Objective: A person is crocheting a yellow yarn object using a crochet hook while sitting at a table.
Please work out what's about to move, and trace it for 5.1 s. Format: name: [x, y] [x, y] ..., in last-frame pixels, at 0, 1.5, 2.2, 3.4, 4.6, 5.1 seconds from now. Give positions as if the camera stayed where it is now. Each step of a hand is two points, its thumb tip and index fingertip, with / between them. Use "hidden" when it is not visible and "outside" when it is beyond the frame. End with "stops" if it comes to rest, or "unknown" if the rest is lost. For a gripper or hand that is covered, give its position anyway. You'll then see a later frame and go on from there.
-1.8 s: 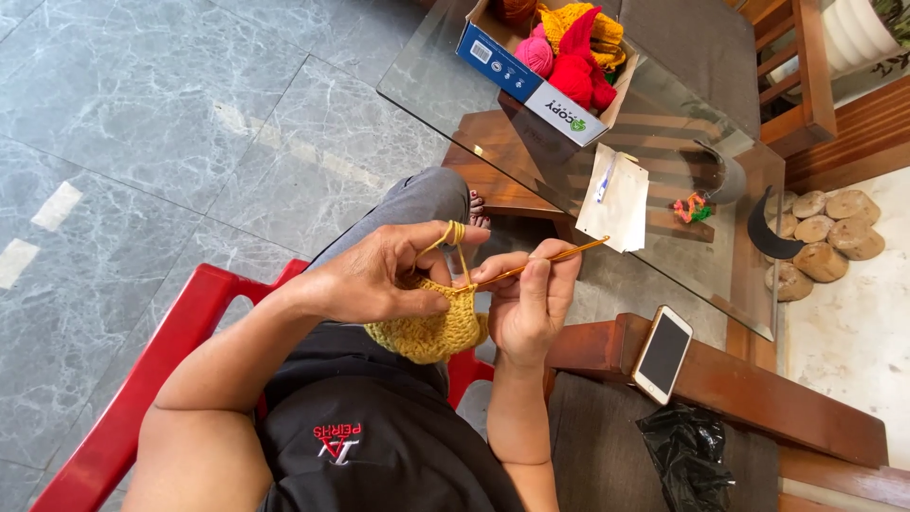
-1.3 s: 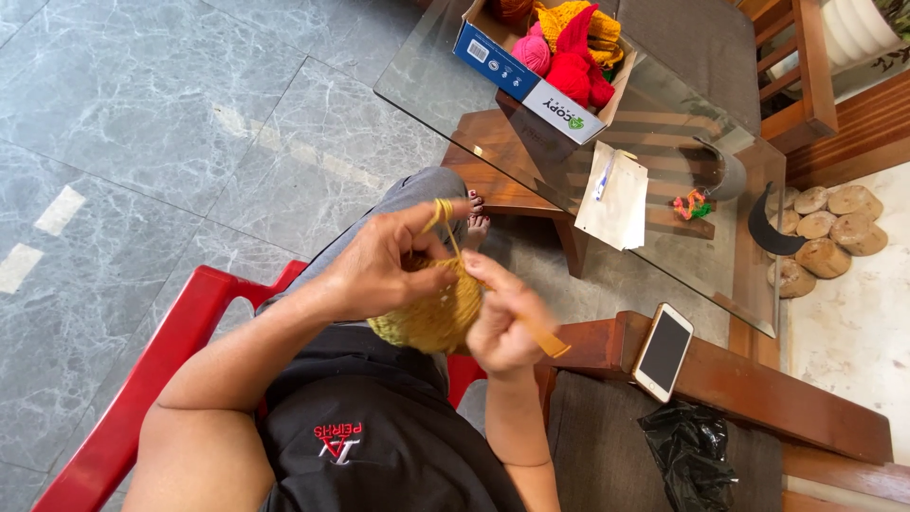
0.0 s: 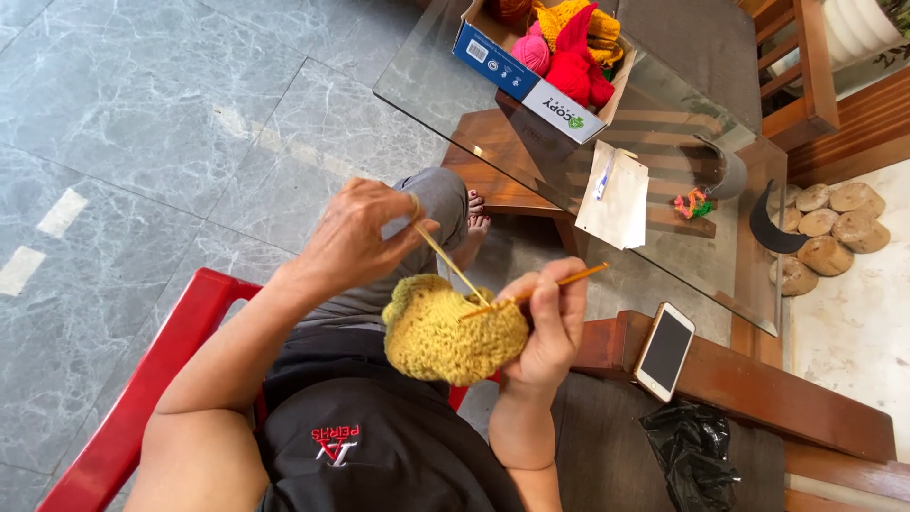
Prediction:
yellow crocheted piece: [452, 333] [435, 310] [407, 310] [432, 312] [427, 302] [428, 310]
orange crochet hook: [535, 290] [515, 287] [530, 309] [518, 269] [538, 306] [547, 282]
left hand: [429, 229]/[417, 227] [473, 283]/[459, 170] [422, 285]/[473, 203] [456, 285]/[479, 214] [449, 276]/[460, 243] [453, 283]/[462, 248]
right hand: [546, 284]/[550, 283] [516, 284]/[508, 295] [541, 319]/[542, 312] [556, 267]/[544, 266] [547, 308]/[542, 305] [560, 283]/[555, 280]

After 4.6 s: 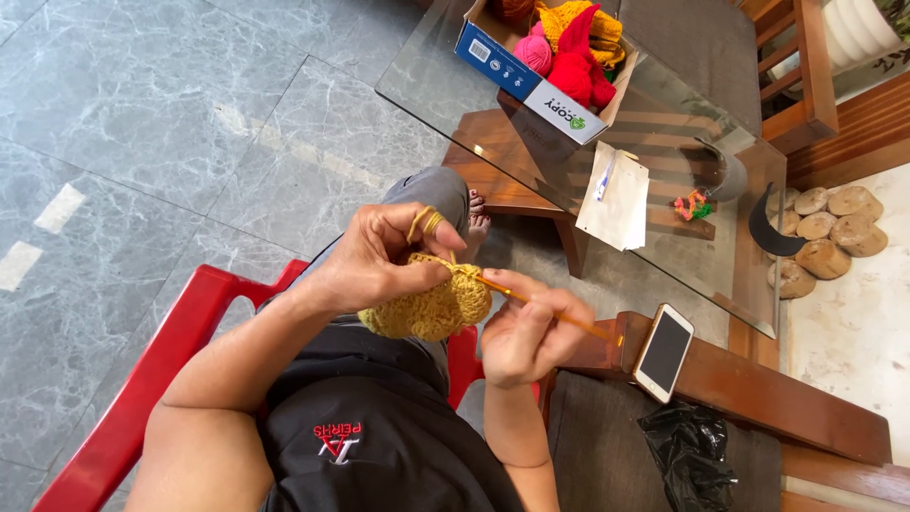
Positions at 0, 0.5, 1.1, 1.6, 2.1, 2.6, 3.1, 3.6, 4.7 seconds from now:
yellow crocheted piece: [429, 302] [430, 309] [425, 306] [443, 316] [445, 312] [427, 306] [422, 308] [433, 303] [453, 319]
orange crochet hook: [540, 306] [550, 282] [555, 302] [532, 267] [522, 276] [483, 289] [546, 298] [499, 284] [524, 256]
left hand: [452, 275]/[463, 242] [456, 282]/[464, 248] [457, 273]/[452, 246] [442, 237]/[462, 188] [432, 321]/[451, 139] [475, 276]/[438, 150] [452, 271]/[462, 170] [472, 280]/[473, 181] [467, 312]/[498, 230]
right hand: [550, 308]/[544, 305] [562, 283]/[557, 280] [561, 302]/[564, 302] [547, 265]/[546, 260] [537, 274]/[534, 273] [479, 286]/[476, 291] [555, 299]/[553, 290] [493, 290]/[490, 285] [539, 247]/[529, 251]

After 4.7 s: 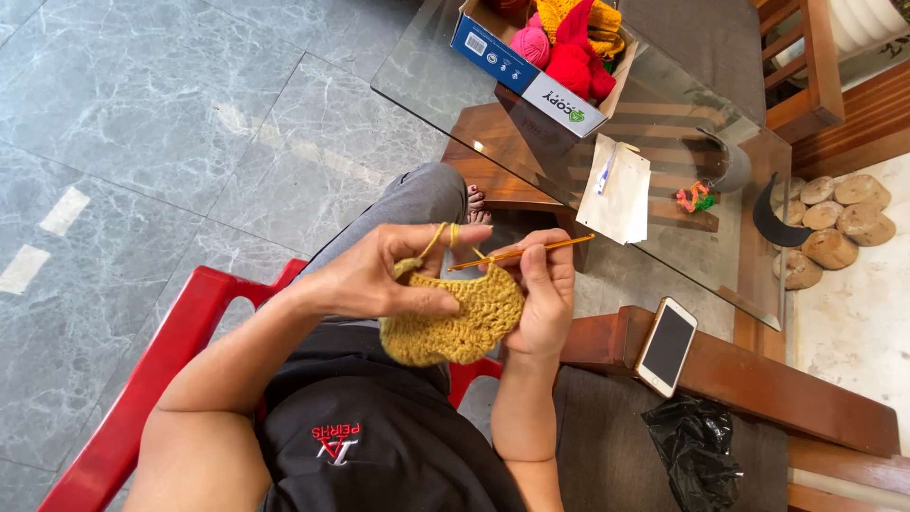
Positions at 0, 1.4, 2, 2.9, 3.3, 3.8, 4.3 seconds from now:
yellow crocheted piece: [451, 317] [453, 329] [450, 318] [416, 306] [420, 309] [443, 325] [449, 307]
orange crochet hook: [522, 252] [545, 281] [553, 267] [505, 300] [518, 268] [528, 281] [521, 285]
left hand: [463, 310]/[494, 227] [461, 255]/[453, 257] [468, 293]/[487, 201] [453, 275]/[463, 204] [460, 292]/[461, 253] [436, 230]/[430, 226] [476, 282]/[433, 148]
right hand: [537, 243]/[527, 247] [567, 278]/[553, 277] [572, 265]/[560, 264] [499, 298]/[507, 297] [529, 268]/[526, 267] [542, 276]/[539, 274] [532, 288]/[548, 286]

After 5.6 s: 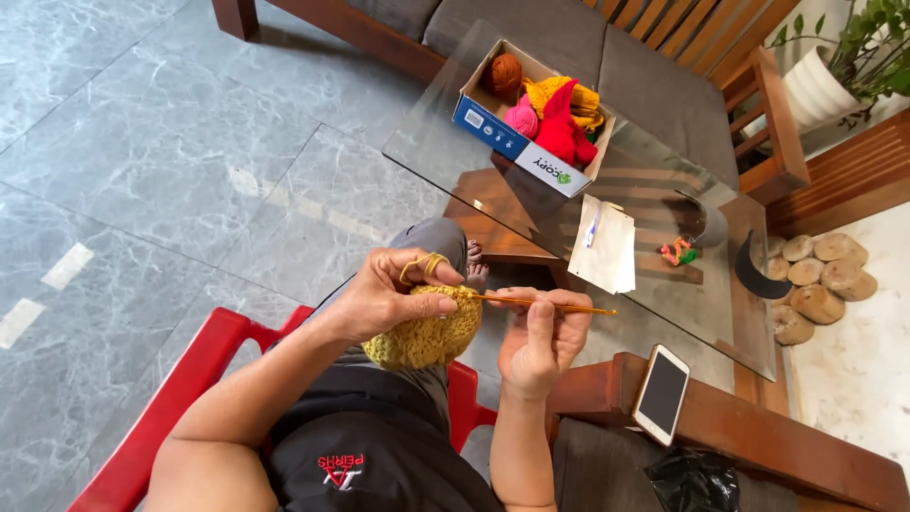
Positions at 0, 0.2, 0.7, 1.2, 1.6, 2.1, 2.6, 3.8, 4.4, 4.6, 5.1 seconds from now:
yellow crocheted piece: [425, 330] [426, 329] [431, 326] [436, 329] [426, 320] [430, 330] [436, 349] [427, 339] [429, 327] [414, 322] [417, 330]
orange crochet hook: [540, 304] [542, 309] [539, 328] [524, 337] [506, 307] [520, 296] [507, 295] [511, 289] [516, 320] [469, 310] [525, 312]
left hand: [455, 309]/[458, 275] [457, 306]/[459, 276] [463, 301]/[457, 281] [462, 303]/[463, 305] [459, 292]/[451, 259] [462, 311]/[466, 246] [440, 249]/[447, 264] [449, 307]/[463, 236] [439, 291]/[455, 253] [450, 291]/[451, 221] [442, 297]/[447, 267]
right hand: [543, 302]/[544, 299] [543, 306]/[542, 306] [534, 330]/[538, 328] [512, 330]/[518, 327] [501, 309]/[507, 304] [520, 297]/[517, 290] [525, 293]/[516, 289] [529, 289]/[524, 284] [519, 310]/[505, 314] [453, 303]/[454, 303] [530, 309]/[532, 314]

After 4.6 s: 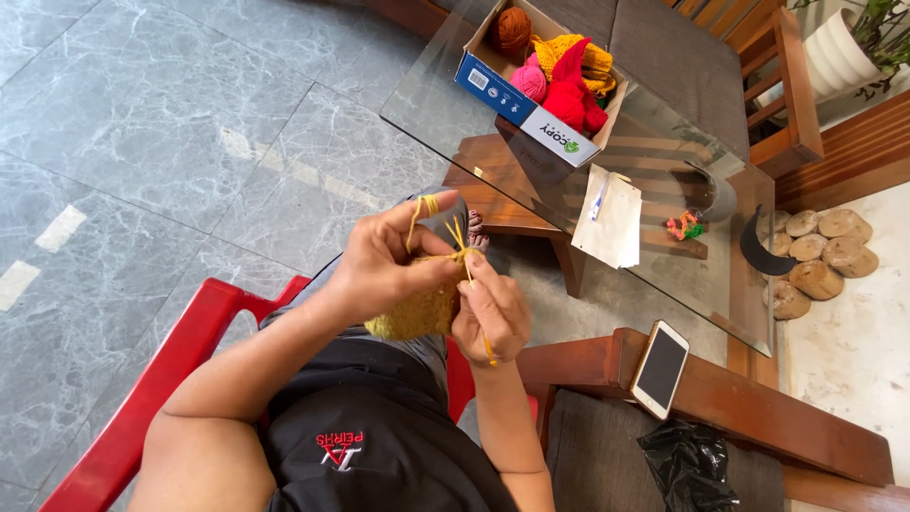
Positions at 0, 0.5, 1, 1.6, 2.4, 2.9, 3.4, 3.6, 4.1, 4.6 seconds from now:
yellow crocheted piece: [417, 303] [420, 311] [438, 327] [449, 317] [422, 308] [440, 300] [424, 321] [423, 323] [415, 322] [430, 315]
orange crochet hook: [475, 292] [533, 294] [521, 280] [523, 291] [540, 296] [486, 298] [506, 302] [525, 305] [526, 316] [497, 272]
left hand: [455, 271]/[457, 196] [447, 277]/[452, 245] [447, 246]/[450, 240] [475, 292]/[458, 181] [448, 276]/[464, 224] [475, 278]/[464, 195] [434, 291]/[478, 252] [423, 283]/[469, 244] [450, 306]/[475, 259] [472, 294]/[479, 244]
right hand: [458, 283]/[459, 284] [538, 291]/[540, 296] [519, 278]/[521, 280] [533, 295]/[540, 297] [542, 295]/[543, 294] [466, 284]/[481, 287] [504, 307]/[510, 303] [524, 311]/[526, 306] [517, 315]/[522, 311] [497, 268]/[496, 275]

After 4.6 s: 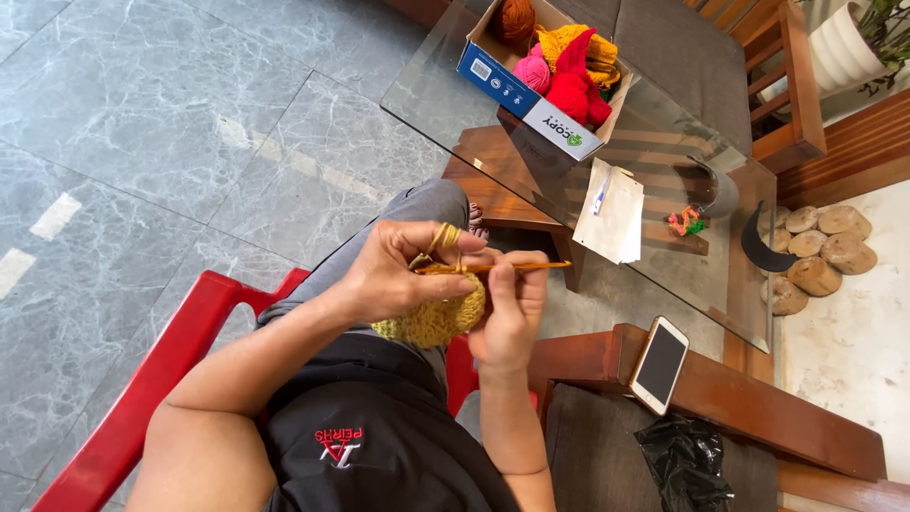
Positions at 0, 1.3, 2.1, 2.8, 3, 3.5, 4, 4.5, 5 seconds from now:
yellow crocheted piece: [432, 310] [417, 323] [450, 319] [455, 261] [452, 221] [403, 276] [404, 280] [402, 283] [395, 286]
orange crochet hook: [500, 267] [533, 282] [510, 263] [581, 188] [566, 181] [483, 233] [485, 240] [491, 257] [475, 256]
left hand: [476, 289]/[483, 238] [434, 306]/[469, 272] [439, 240]/[444, 168] [454, 220]/[482, 136] [438, 245]/[484, 162] [389, 206]/[417, 202] [395, 213]/[367, 233] [448, 276]/[403, 163] [438, 285]/[429, 194]
right hand: [501, 263]/[500, 271] [544, 283]/[541, 279] [525, 256]/[519, 260] [584, 184]/[582, 183] [568, 180]/[559, 180] [486, 227]/[486, 226] [494, 230]/[490, 235] [489, 250]/[490, 258] [495, 257]/[496, 257]

